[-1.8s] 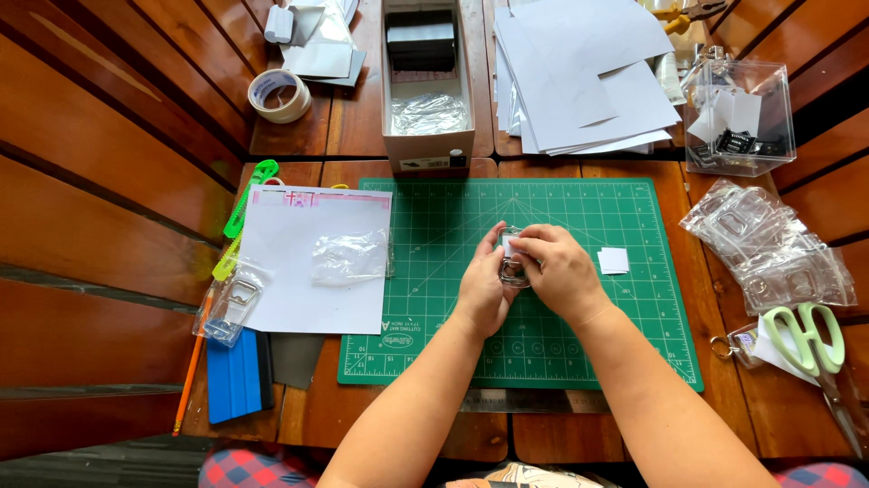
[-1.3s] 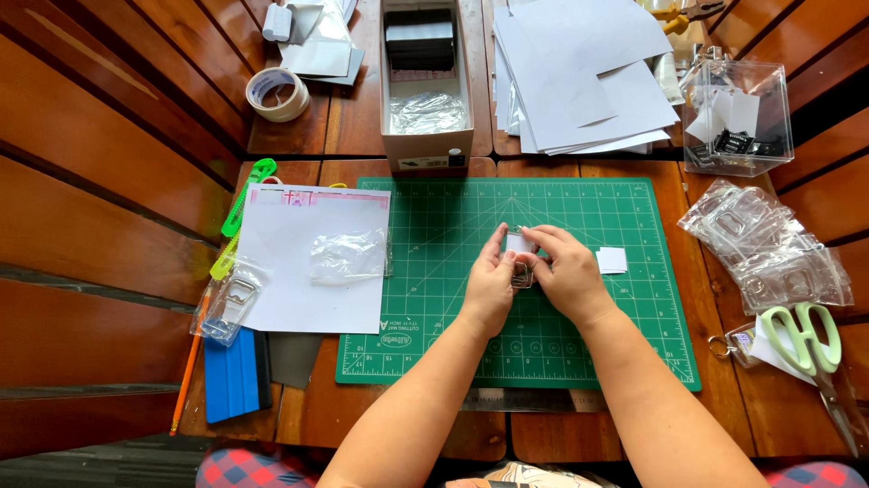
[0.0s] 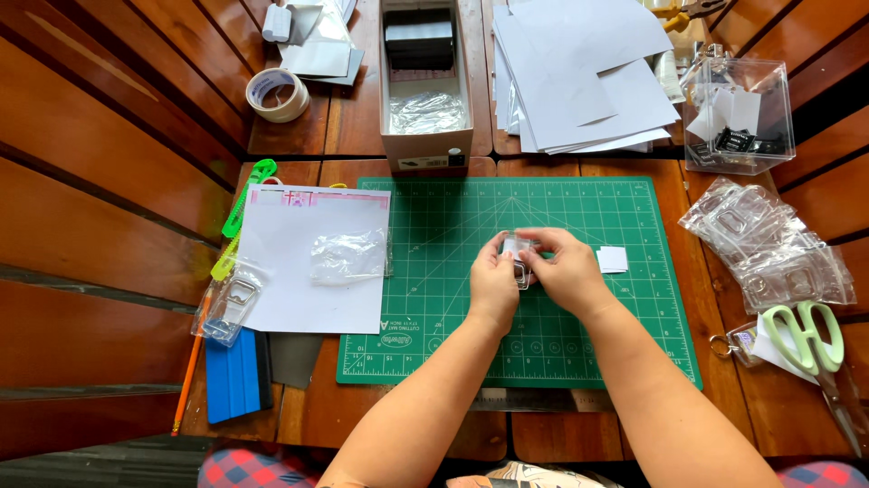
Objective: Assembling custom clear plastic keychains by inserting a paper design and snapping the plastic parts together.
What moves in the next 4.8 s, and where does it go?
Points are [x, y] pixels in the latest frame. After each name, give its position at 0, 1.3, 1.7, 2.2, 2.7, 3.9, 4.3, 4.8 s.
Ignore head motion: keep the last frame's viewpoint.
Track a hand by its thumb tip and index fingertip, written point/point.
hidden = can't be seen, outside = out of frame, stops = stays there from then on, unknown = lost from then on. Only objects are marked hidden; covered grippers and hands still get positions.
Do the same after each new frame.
left hand: [506, 252]/[505, 231] [506, 237]/[515, 252] [504, 237]/[514, 250] [505, 231]/[518, 241] [522, 256]/[506, 217] [506, 248]/[510, 219] [497, 235]/[507, 211] [493, 234]/[503, 214]
right hand: [521, 254]/[516, 236] [520, 235]/[518, 239] [512, 230]/[505, 233] [521, 235]/[517, 234] [527, 231]/[526, 224] [528, 234]/[528, 224] [502, 254]/[512, 235] [527, 240]/[521, 218]

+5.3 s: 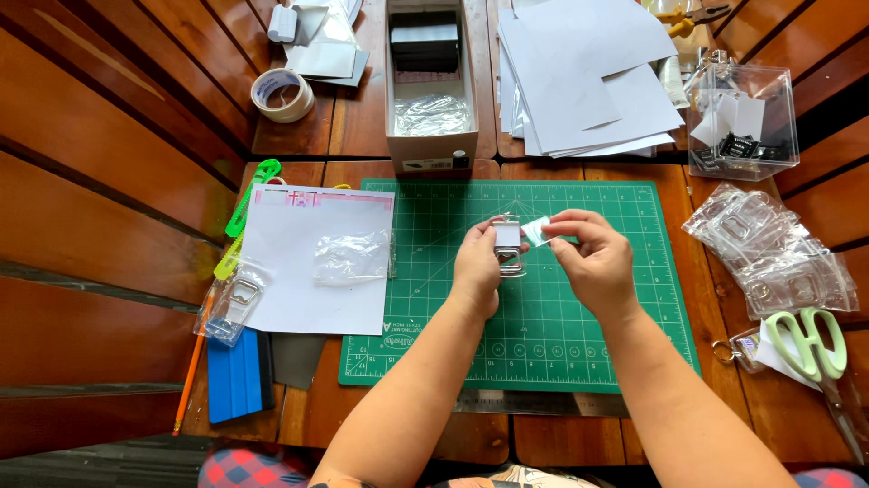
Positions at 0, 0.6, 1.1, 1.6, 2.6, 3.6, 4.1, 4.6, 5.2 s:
small clear square keychain cover: [536, 232] [522, 235] [524, 237] [522, 238] [510, 237] [523, 238] stops
left hand: [490, 230]/[500, 222] [506, 235]/[509, 212] [508, 238]/[513, 214] [507, 236]/[517, 214] [520, 230]/[520, 229] [510, 230]/[518, 226] [505, 233]/[515, 229] [502, 234]/[509, 218] [502, 234]/[510, 217]
right hand: [551, 237]/[550, 227] [537, 231]/[543, 214] [535, 236]/[540, 221] [531, 237]/[537, 225] [522, 240]/[527, 238] [527, 248]/[521, 222] [539, 243]/[548, 223] [527, 254]/[529, 238] [525, 253]/[521, 236]

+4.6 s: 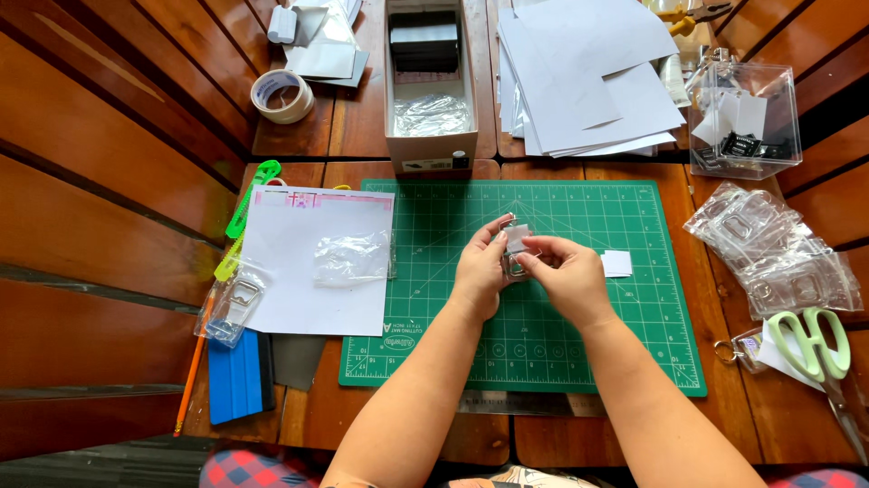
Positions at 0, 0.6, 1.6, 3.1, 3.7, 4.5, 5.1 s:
left hand: [501, 233]/[509, 217] [501, 234]/[510, 217] [516, 252]/[510, 225] [516, 232]/[517, 225] [515, 241]/[511, 230] [520, 230]/[521, 230] [515, 235]/[520, 231]
right hand: [526, 253]/[529, 237] [525, 252]/[520, 235] [526, 255]/[524, 237] [524, 230]/[518, 232] [523, 243]/[522, 239] [523, 235]/[519, 238] [529, 230]/[524, 237]

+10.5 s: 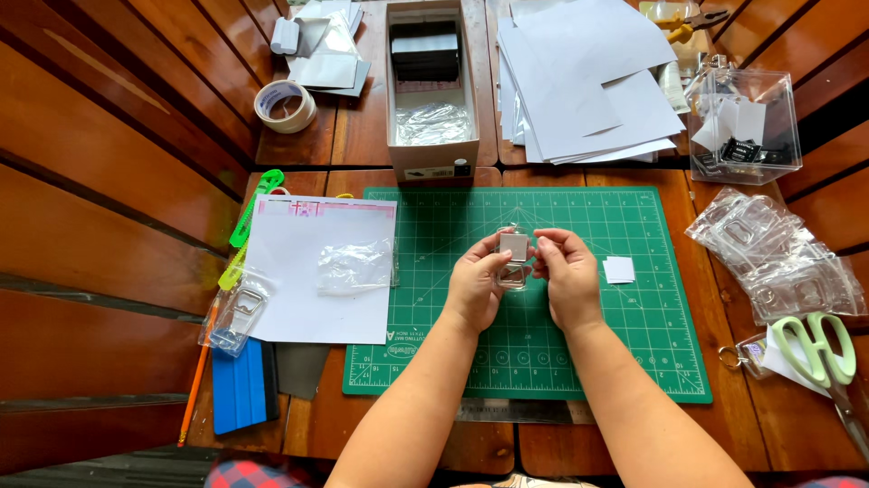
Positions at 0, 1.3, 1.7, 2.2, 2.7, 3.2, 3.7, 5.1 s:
clear plastic bottle-opener keychain: [512, 259] [512, 256] [516, 265] [516, 266] [510, 258] [512, 254] [545, 250] [531, 242]
small clear plastic bag: [356, 267] [356, 267] [356, 267] [356, 267] [356, 267] [369, 262] [431, 246] [508, 261]
left hand: [512, 251]/[510, 229] [497, 239]/[507, 234] [503, 239]/[509, 240] [506, 240]/[509, 243] [475, 232]/[484, 236] [374, 268]/[361, 234] [435, 240]/[434, 225] [515, 252]/[514, 243]
right hand: [543, 241]/[537, 231] [522, 261]/[526, 245] [529, 253]/[527, 248] [525, 254]/[524, 251] [519, 267]/[520, 248] [524, 263]/[525, 246] [564, 249]/[561, 238] [553, 227]/[542, 214]

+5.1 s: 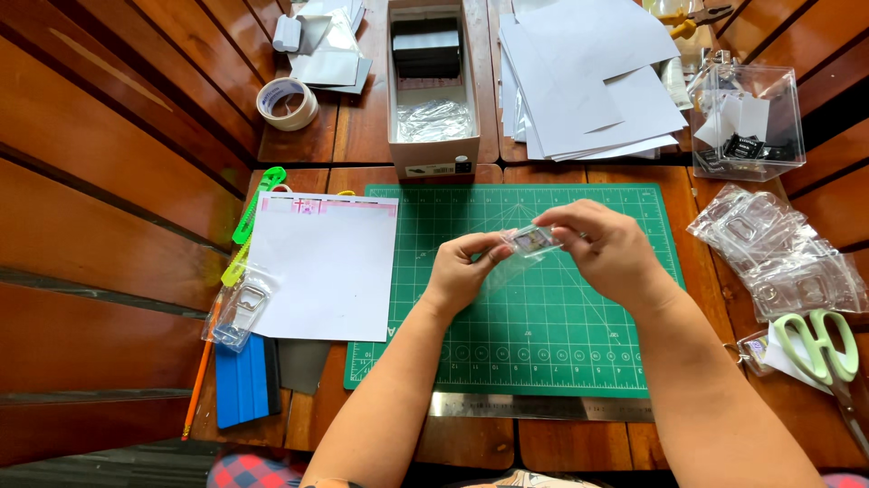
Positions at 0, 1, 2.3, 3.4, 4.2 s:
clear plastic bottle-opener keychain: [532, 241] [508, 262] [507, 255] [496, 247] [504, 249]
small clear plastic bag: [509, 260] [512, 255] [508, 250] [496, 244] [504, 245]
left hand: [516, 251]/[516, 242] [515, 224]/[516, 221] [500, 227]/[502, 227] [469, 223]/[469, 218] [510, 232]/[513, 228]
right hand: [555, 226]/[543, 213] [525, 245]/[532, 235] [505, 229]/[508, 228] [517, 231]/[521, 225] [516, 233]/[520, 233]

